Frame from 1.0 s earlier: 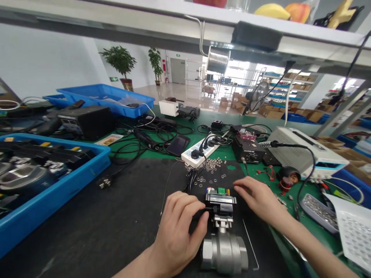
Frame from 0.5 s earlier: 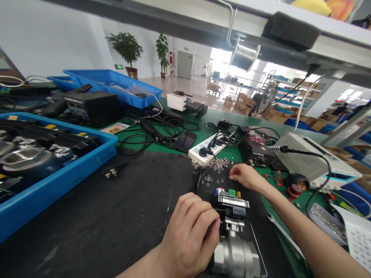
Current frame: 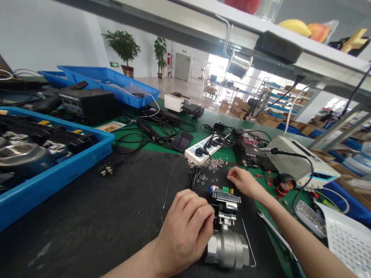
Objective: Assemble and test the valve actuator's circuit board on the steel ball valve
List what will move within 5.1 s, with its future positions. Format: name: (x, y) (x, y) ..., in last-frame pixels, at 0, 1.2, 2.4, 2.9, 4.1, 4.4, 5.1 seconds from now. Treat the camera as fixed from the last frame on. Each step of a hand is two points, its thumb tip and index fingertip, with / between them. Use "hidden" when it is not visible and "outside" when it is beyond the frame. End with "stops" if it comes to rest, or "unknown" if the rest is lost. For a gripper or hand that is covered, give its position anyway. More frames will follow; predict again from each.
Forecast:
steel ball valve with black actuator: (226, 228) (226, 228) (227, 227) (226, 226) (230, 224) (228, 217) (225, 209)
small metal nut: hidden hidden hidden hidden hidden (220, 165) (235, 169)
left hand: (208, 216)/(215, 216) (216, 232)/(226, 229) (219, 227)/(227, 228) (223, 228)/(231, 229) (228, 238)/(219, 240) (235, 258)/(222, 260) (235, 250)/(226, 253)
right hand: (227, 175)/(229, 177) (244, 228)/(244, 235) (239, 226)/(232, 228) (246, 226)/(232, 225) (225, 170)/(226, 169) (219, 167)/(221, 165) (235, 168)/(234, 172)

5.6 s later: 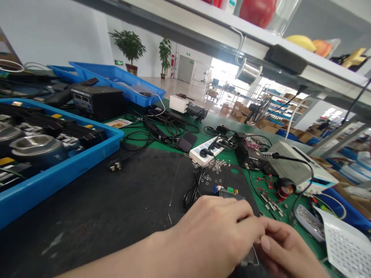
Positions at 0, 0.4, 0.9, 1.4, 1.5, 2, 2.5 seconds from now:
steel ball valve with black actuator: (231, 198) (234, 225) (233, 224) (233, 219) (233, 219) (234, 220) (236, 222)
small metal nut: (238, 185) (237, 199) (236, 222) stops
left hand: (256, 241)/(260, 236) (227, 218)/(229, 222) (222, 225)/(226, 225) (217, 218)/(235, 226) (219, 220)/(235, 227) (226, 228)/(236, 226) (230, 231)/(231, 229)
right hand: (256, 236)/(246, 242) (259, 228)/(251, 227) (236, 221)/(239, 227) (236, 220)/(241, 221) (237, 219)/(241, 221) (236, 218)/(240, 223) (237, 218)/(239, 228)

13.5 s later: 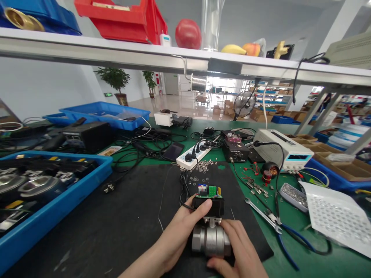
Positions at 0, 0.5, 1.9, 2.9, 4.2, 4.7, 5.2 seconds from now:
silver open-end wrench: (263, 215) (263, 215) (263, 215) hidden (232, 232) (231, 231) (237, 227)
right hand: (216, 256)/(217, 224) (215, 252)/(219, 221) (229, 248)/(230, 222) unknown

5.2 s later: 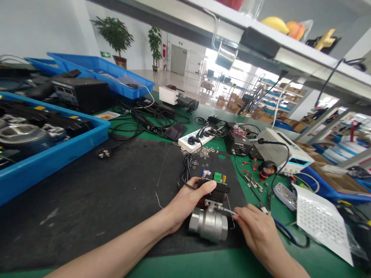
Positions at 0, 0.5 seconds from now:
right hand: (238, 214)/(236, 219) (256, 230)/(239, 215)

